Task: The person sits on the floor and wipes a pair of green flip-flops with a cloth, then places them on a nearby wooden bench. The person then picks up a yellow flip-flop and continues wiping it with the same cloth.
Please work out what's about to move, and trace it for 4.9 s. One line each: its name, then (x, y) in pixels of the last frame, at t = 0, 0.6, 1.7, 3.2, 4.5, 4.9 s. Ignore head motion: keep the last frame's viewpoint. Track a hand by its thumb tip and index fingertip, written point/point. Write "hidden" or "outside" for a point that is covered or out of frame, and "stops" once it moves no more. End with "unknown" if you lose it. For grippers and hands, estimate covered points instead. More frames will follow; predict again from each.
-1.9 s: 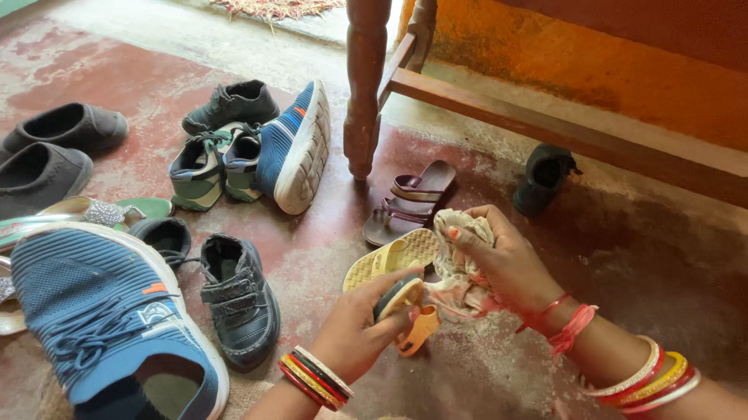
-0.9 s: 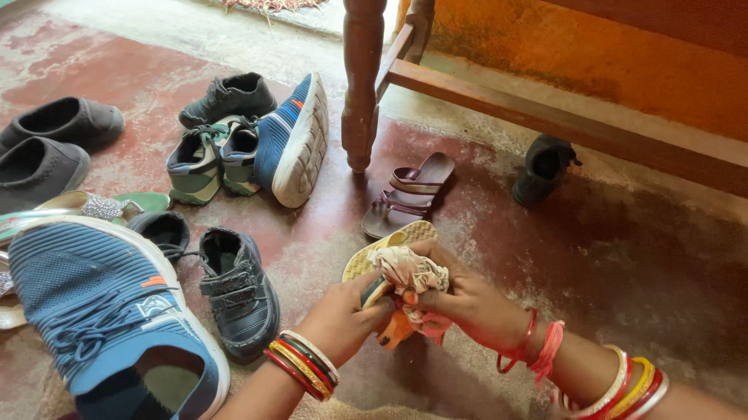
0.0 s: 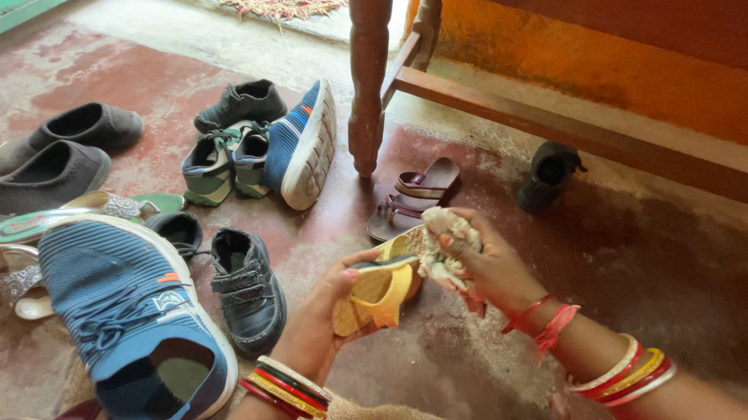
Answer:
yellow flip-flop: (376, 294) (378, 285) (376, 289) (379, 285) (403, 298) (384, 271)
crumpled beige and pink cloth: (449, 250) (413, 261) (416, 282) (425, 297) (431, 272) (424, 293)
left hand: (352, 278)/(380, 260) (346, 267)/(376, 243) (347, 273)/(374, 246) (347, 269)/(373, 244) (395, 289)/(403, 265) (374, 273)/(383, 252)
right hand: (448, 243)/(446, 223) (411, 272)/(417, 255) (401, 303)/(401, 286) (420, 308)/(403, 294) (428, 280)/(422, 259) (421, 289)/(409, 280)

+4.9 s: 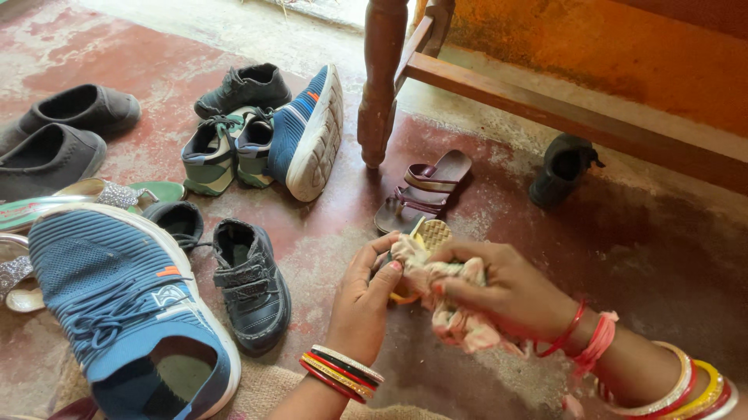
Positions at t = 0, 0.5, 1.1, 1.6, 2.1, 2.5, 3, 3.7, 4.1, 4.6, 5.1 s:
yellow flip-flop: (403, 266) (401, 287) (412, 280) (412, 278) (403, 282) (412, 301) (393, 249) (414, 260) (408, 262) (428, 261) (411, 262)
crumpled beige and pink cloth: (446, 292) (437, 286) (422, 337) (425, 333) (404, 331) (433, 301) (449, 283) (452, 293) (426, 326) (460, 305) (409, 312)
left hand: (393, 268)/(401, 245) (382, 257)/(407, 252) (394, 273)/(411, 275) (392, 273)/(410, 267) (372, 262)/(398, 259) (396, 276)/(411, 265) (349, 239)/(370, 221) (415, 271)/(416, 255) (387, 272)/(398, 254) (431, 290)/(436, 266) (378, 271)/(389, 254)
right hand: (444, 287)/(430, 276) (449, 288)/(429, 273) (415, 347)/(408, 324) (415, 349)/(406, 324) (416, 364)/(398, 335) (427, 313)/(419, 297) (450, 292)/(435, 279) (446, 276)/(445, 254) (406, 339)/(406, 312) (451, 294)/(441, 268) (419, 347)/(389, 300)

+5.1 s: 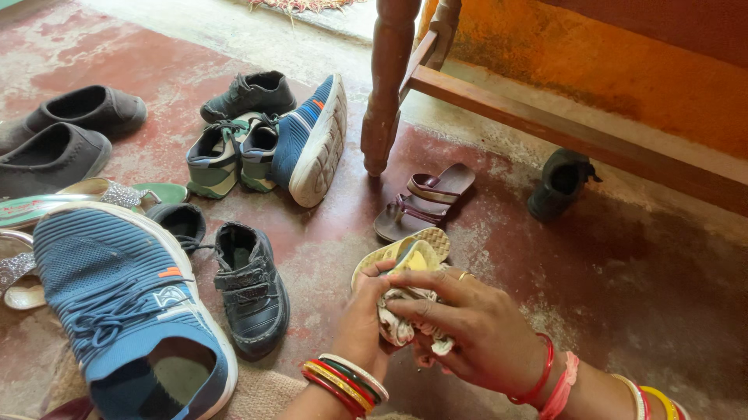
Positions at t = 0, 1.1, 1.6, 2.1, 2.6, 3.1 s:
yellow flip-flop: (411, 271) (430, 272) (425, 279) (416, 309) (420, 292) (411, 294)
crumpled beige and pink cloth: (409, 320) (514, 241) (454, 314) (447, 281) (474, 288) (442, 314)
left hand: (378, 278)/(389, 262) (400, 280)/(400, 257) (402, 276)/(408, 260) (408, 284)/(413, 269) (416, 288)/(417, 259) (408, 297)/(417, 264)
right hand: (417, 354)/(390, 308) (518, 231)/(509, 210) (443, 312)/(431, 296) (442, 289)/(435, 271) (468, 276)/(452, 257) (435, 322)/(416, 303)

